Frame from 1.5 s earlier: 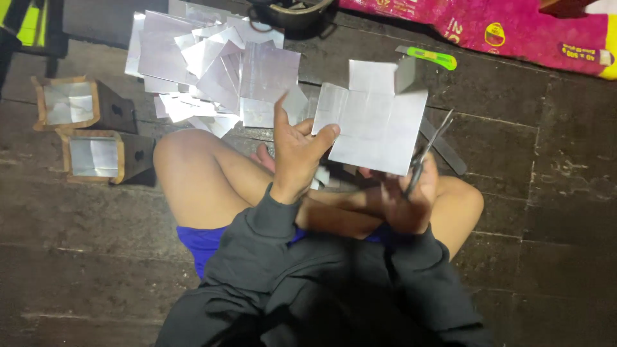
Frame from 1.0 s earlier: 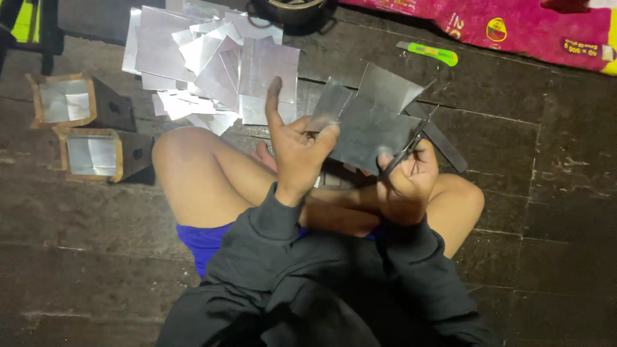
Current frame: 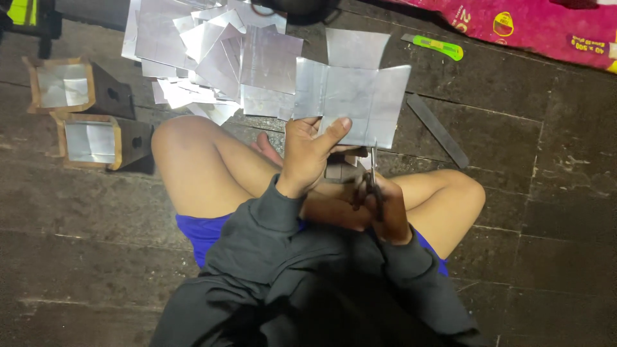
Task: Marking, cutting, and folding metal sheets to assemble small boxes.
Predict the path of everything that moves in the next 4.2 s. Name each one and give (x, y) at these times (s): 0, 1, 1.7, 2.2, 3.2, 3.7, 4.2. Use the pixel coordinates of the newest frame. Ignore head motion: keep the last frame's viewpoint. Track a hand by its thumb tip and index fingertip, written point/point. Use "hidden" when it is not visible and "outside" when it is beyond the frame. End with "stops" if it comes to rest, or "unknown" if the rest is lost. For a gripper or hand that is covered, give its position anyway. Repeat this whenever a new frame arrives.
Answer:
cross-shaped cut metal sheet: (352, 96) (355, 98) (355, 96) (359, 98) (361, 89) (375, 89) (382, 89)
left hand: (344, 123)/(341, 114) (348, 126)/(347, 117) (347, 126)/(346, 116) (350, 129)/(349, 120) (369, 138)/(361, 124) (349, 130)/(336, 105) (352, 123)/(348, 109)
right hand: (360, 194)/(360, 205) (365, 188)/(361, 195) (357, 189)/(364, 201) (372, 189)/(358, 198) (352, 194)/(355, 198) (365, 186)/(364, 198) (365, 184)/(355, 195)

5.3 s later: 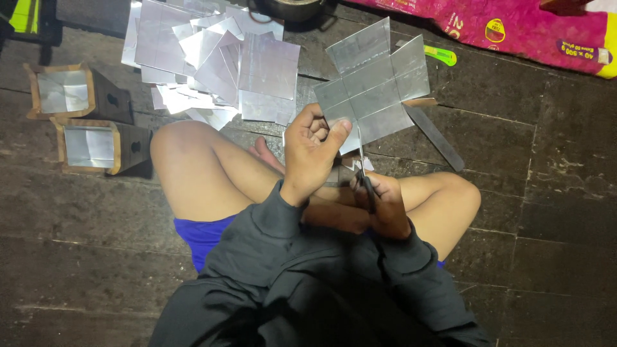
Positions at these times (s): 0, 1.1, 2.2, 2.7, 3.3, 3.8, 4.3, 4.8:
cross-shaped cut metal sheet: (371, 90) (373, 93) (368, 118) (340, 93) (304, 83) (309, 97) (354, 44) (411, 85)
black-handled scissors: (363, 172) (368, 175) (391, 168) (413, 136) (380, 115) (380, 115) (380, 115) hidden
small brown square block: hidden hidden hidden (330, 175) (330, 175) (326, 176) (365, 186) (400, 126)
left hand: (345, 123)/(339, 114) (347, 125)/(342, 118) (341, 131)/(326, 135) (325, 111)/(321, 112) (304, 107)/(286, 104) (309, 114)/(293, 99) (339, 63)/(339, 43) (376, 87)/(377, 85)
right hand: (350, 182)/(362, 203) (354, 187)/(358, 197) (391, 154)/(402, 162) (416, 134)/(430, 127) (393, 154)/(400, 156) (327, 180)/(341, 175) (365, 183)/(372, 166) (382, 117)/(432, 94)

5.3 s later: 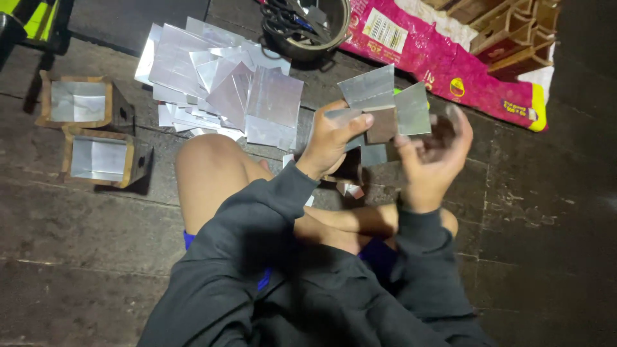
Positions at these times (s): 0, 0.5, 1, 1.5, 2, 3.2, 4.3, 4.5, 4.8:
cross-shaped cut metal sheet: (382, 116) (386, 118) (388, 121) (378, 119) (366, 145) (383, 137) (376, 133) (376, 133) (375, 139)
small brown square block: (382, 125) (388, 126) (390, 129) (384, 129) (376, 145) (384, 136) (382, 132) stops
left hand: (380, 116)/(368, 110) (389, 130)/(374, 118) (386, 129)/(373, 121) (385, 128)/(371, 125) (367, 146)/(370, 118) (371, 132)/(365, 114) (370, 136)/(363, 120) (370, 133)/(361, 121) (368, 145)/(365, 116)
right hand: (399, 136)/(454, 112) (397, 134)/(423, 120) (401, 133)/(418, 127) (388, 132)/(395, 138) (383, 141)/(389, 136) (387, 133)/(401, 147) (397, 131)/(394, 140) stops

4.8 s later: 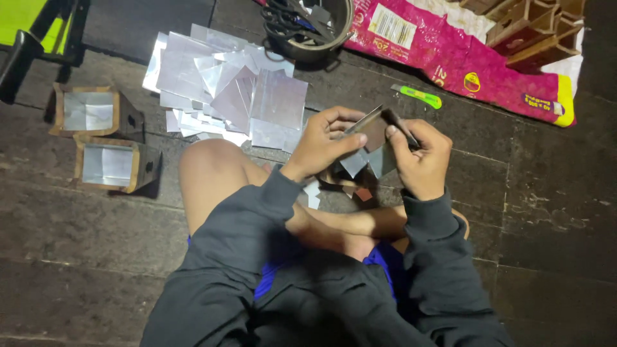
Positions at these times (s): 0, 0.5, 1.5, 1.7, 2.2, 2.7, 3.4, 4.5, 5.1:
small brown square block: (374, 132) (363, 126) (367, 130) (368, 129) (369, 131) (367, 133) (364, 145) (373, 142) (371, 140)
left hand: (367, 142)/(364, 114) (353, 130)/(348, 106) (361, 137)/(361, 109) (362, 137)/(362, 110) (361, 139)/(363, 111) (363, 140)/(368, 114) (364, 141)/(367, 117) (364, 142)/(359, 120) (367, 145)/(359, 121)
right hand: (392, 128)/(393, 137) (376, 138)/(405, 111) (377, 132)/(401, 115) (376, 135)/(397, 125) (380, 134)/(395, 126) (381, 140)/(394, 140) (372, 142)/(380, 143) (375, 151)/(394, 133) (380, 141)/(392, 132)

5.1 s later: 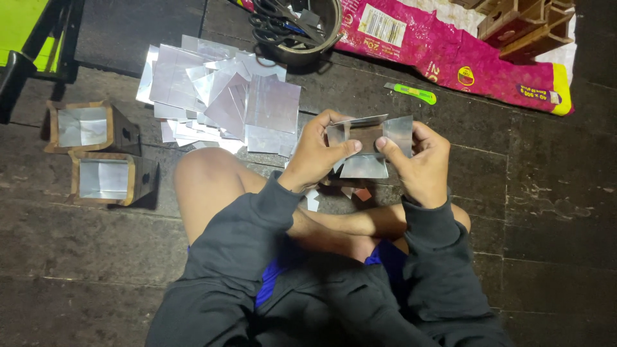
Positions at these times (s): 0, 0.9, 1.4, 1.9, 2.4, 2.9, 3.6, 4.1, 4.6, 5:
cross-shaped cut metal sheet: (368, 144) (363, 151) (375, 165) (408, 179) (384, 165) (304, 155) (302, 161) (301, 152) (327, 149) (342, 142)
left hand: (362, 145)/(353, 121) (360, 148)/(357, 126) (359, 165)/(361, 144) (381, 182)/(399, 147) (366, 162)/(375, 120) (289, 160)/(296, 127) (274, 157)/(285, 133) (273, 162)/(286, 131) (306, 137)/(311, 124) (326, 129)/(319, 109)
right hand: (375, 140)/(387, 130) (377, 147)/(382, 151) (384, 171)/(408, 145) (425, 185)/(434, 172) (393, 166)/(398, 157) (323, 154)/(324, 151) (325, 159)/(323, 147) (327, 150)/(327, 128) (347, 133)/(351, 138) (371, 132)/(370, 143)

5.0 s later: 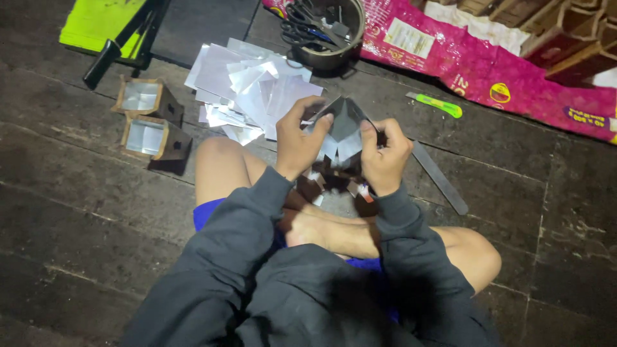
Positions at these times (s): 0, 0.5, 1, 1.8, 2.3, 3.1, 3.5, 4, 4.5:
cross-shaped cut metal sheet: (342, 130) (351, 134) (361, 131) (359, 143) (359, 145) (356, 146) (357, 144) (379, 125) (404, 135)
left hand: (329, 118)/(324, 100) (327, 125)/(342, 102) (337, 135)/(335, 81) (354, 140)/(366, 121) (356, 141)/(363, 125) (350, 152)/(363, 123) (349, 158)/(364, 121) (366, 112)/(365, 103) (401, 133)/(406, 120)
right hand: (367, 122)/(368, 133) (364, 132)/(367, 129) (372, 135)/(377, 136) (367, 145)/(370, 139) (368, 144)/(368, 135) (364, 146)/(364, 144) (363, 145)/(361, 144) (386, 132)/(410, 112) (420, 137)/(417, 119)

